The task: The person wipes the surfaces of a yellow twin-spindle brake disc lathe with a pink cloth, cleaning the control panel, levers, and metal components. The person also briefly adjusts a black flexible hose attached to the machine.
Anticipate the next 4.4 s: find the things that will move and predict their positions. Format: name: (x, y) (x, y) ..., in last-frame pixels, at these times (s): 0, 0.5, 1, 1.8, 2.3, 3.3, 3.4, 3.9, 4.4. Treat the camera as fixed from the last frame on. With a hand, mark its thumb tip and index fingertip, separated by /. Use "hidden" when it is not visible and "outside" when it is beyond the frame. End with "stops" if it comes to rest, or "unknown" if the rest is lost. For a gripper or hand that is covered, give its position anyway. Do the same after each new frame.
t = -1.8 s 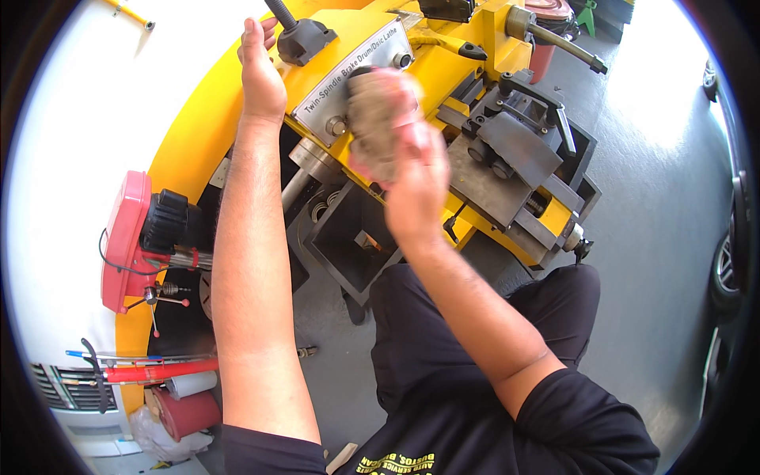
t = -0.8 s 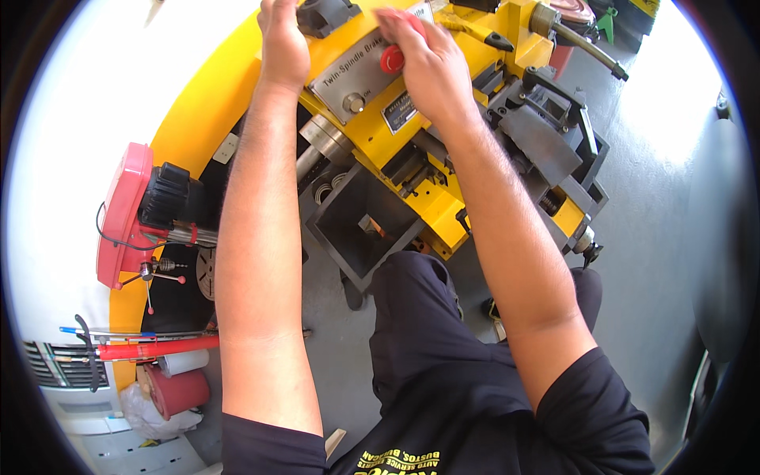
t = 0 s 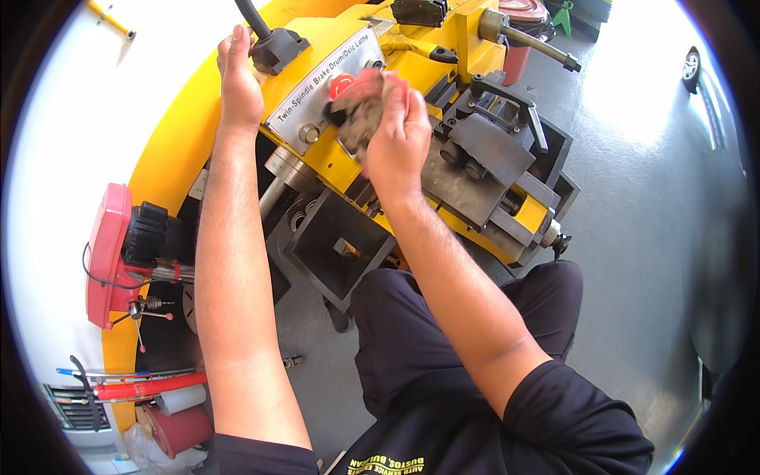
pink cloth: (362, 109) (397, 61) (367, 38) (360, 317) (219, 232) (265, 202) (260, 220) (304, 174) (254, 228)
left hand: (231, 32)/(252, 27) (238, 31)/(254, 27) (249, 25)/(265, 27) (338, 289)/(363, 272) (230, 240)/(196, 224) (277, 200)/(272, 194) (261, 226)/(252, 217) (307, 161)/(289, 144) (278, 220)/(265, 204)
right hand: (383, 90)/(368, 89) (381, 74)/(377, 65) (353, 54)/(361, 28) (355, 286)/(344, 272) (454, 326)/(445, 314) (454, 314)/(453, 308) (452, 308)/(450, 302) (336, 231)/(328, 213) (255, 234)/(242, 209)

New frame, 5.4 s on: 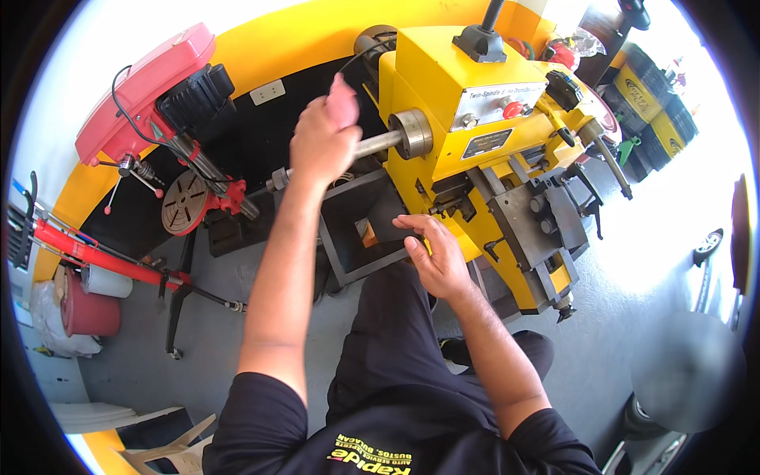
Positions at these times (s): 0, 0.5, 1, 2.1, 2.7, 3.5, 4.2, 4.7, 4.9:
pink cloth: (342, 107) (419, 131) (402, 114) (498, 224) (538, 250) (544, 263) (531, 230) (551, 202) (550, 196)
dark gray cover plate: (565, 217) (565, 217) (565, 217) (565, 217) (569, 219) (467, 26) (444, 56) stops
left hand: (358, 137)/(344, 116) (429, 155)/(421, 119) (413, 127)/(411, 110) (518, 271)/(523, 214) (548, 251)/(564, 232) (461, 39)/(464, 33) (481, 207)/(492, 194) (475, 277)/(481, 264) (471, 282)/(478, 269)
right hand: (404, 241)/(404, 218) (424, 228)/(425, 205) (416, 275)/(418, 254) (531, 297)/(536, 292) (504, 268)/(516, 248) (526, 282)/(547, 254) (513, 262)/(522, 238) (536, 213)/(544, 191) (534, 216)/(537, 191)

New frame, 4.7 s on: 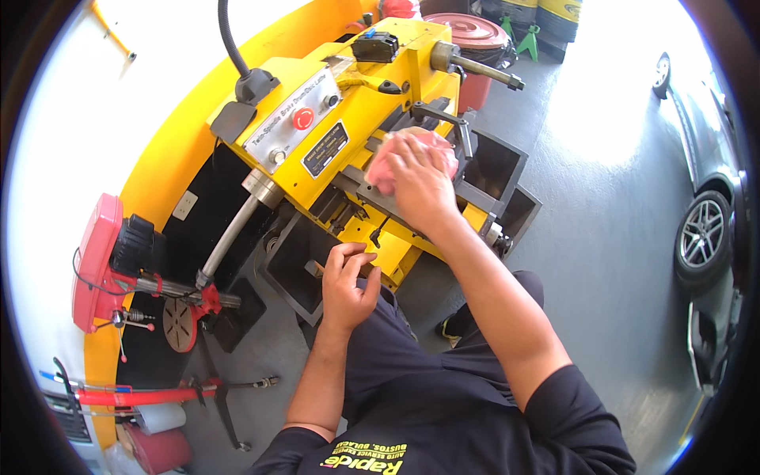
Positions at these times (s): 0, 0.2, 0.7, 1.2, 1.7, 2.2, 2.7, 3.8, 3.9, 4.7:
pink cloth: (407, 159) (405, 153) (452, 217) (445, 246) (494, 237) (393, 190) (370, 200) (350, 202) (351, 202) (329, 124)
left hand: (374, 271)/(369, 258) (376, 277)/(372, 263) (359, 300)/(355, 287) (391, 298)/(390, 278) (411, 291)/(402, 263) (409, 294)/(401, 270) unknown
right hand: (399, 179)/(393, 155) (401, 182)/(389, 159) (465, 224)/(460, 207) (448, 271)/(440, 252) (499, 256)/(493, 238) (404, 221)/(393, 199) (382, 213)/(365, 196) (364, 205)/(355, 192) (363, 206)/(354, 192) (364, 214)/(354, 195)

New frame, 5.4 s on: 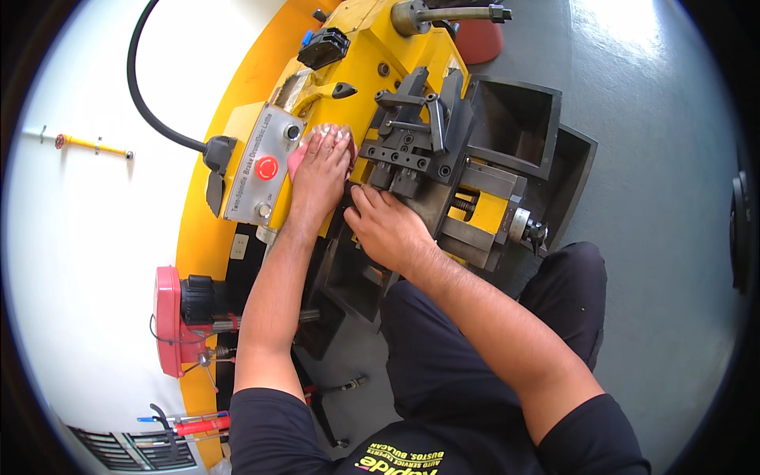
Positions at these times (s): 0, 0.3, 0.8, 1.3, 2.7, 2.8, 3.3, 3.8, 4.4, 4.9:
pink cloth: (318, 154) (333, 120) (318, 160) (307, 219) (311, 209) (311, 211) (314, 159) (324, 112) (305, 129) (343, 137)
yellow brush with black-tipped handle: (318, 93) (318, 93) (318, 93) (318, 93) (249, 112) (238, 119) stops
left hand: (342, 170)/(345, 146) (353, 132)/(357, 112) (335, 171)/(334, 144) (320, 230)/(316, 205) (334, 217)/(329, 193) (332, 218)/(325, 194) (337, 158)/(328, 128) (334, 122)/(328, 91) (315, 134)/(316, 113) (352, 155)/(355, 130)
right hand: (360, 227)/(358, 213) (357, 229)/(358, 215) (362, 234)/(359, 219) (369, 232)/(359, 222) (260, 114)/(254, 86) (261, 105)/(260, 70) (360, 278)/(349, 262) (367, 249)/(369, 239) (363, 243)/(360, 236) (396, 241)/(379, 227)

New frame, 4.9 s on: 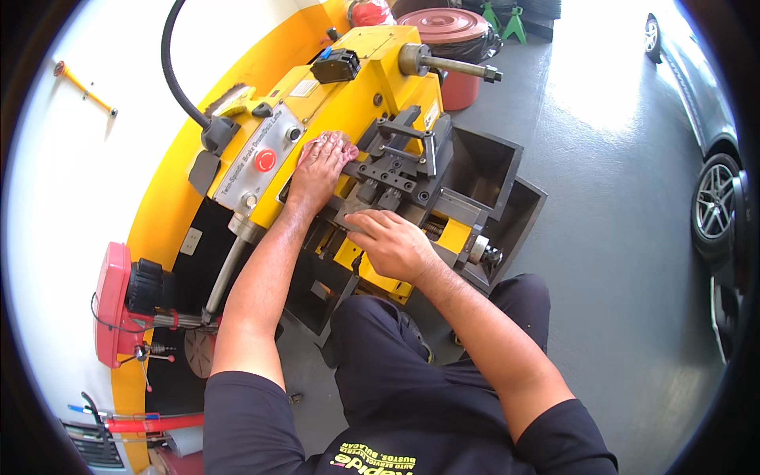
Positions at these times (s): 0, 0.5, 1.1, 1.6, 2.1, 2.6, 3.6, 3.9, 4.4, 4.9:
pink cloth: (329, 151) (352, 160) (358, 163) (443, 202) (426, 272) (435, 180) (455, 133) (444, 132) (438, 112) (432, 120)
left hand: (333, 169)/(341, 147) (344, 174)/(342, 151) (355, 173)/(353, 154) (431, 216)/(442, 196) (419, 266)/(417, 248) (377, 302)/(378, 294) (354, 350)/(353, 340) (362, 337)/(361, 325) (406, 202)/(391, 176) (411, 149)/(424, 116)
right hand: (369, 250)/(356, 236) (371, 247)/(361, 236) (395, 320)/(387, 318) (429, 321)/(420, 319) (441, 280)/(439, 243) (443, 175)/(438, 163) (436, 145)/(458, 113) (429, 152)/(452, 123) (443, 121)/(439, 113) (435, 129)/(424, 120)

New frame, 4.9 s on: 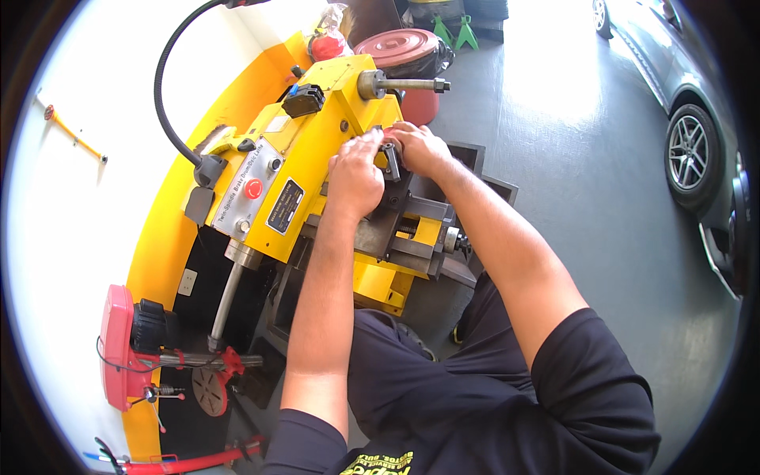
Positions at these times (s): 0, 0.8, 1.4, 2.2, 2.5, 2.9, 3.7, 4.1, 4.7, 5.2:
pink cloth: (389, 138) (388, 147) (392, 136) (381, 142) (421, 158) (399, 179) (391, 205) (400, 203) (399, 196) (417, 175)
left hand: (373, 165)/(379, 134) (350, 200)/(345, 184) (361, 243)/(363, 231) (393, 180)/(383, 167) (396, 179)/(384, 164) (393, 177)/(382, 164) (383, 181)/(369, 169) (506, 337)/(515, 303) (480, 328)/(476, 315) (345, 217)/(342, 207)
right hand: (393, 145)/(383, 139) (378, 144)/(377, 149) (394, 149)/(383, 144) (390, 143)/(383, 139) (413, 143)/(417, 152) (399, 181)/(397, 178) (395, 206)/(392, 203) (398, 198)/(388, 194) (398, 187)/(392, 184) (417, 175)/(410, 172)

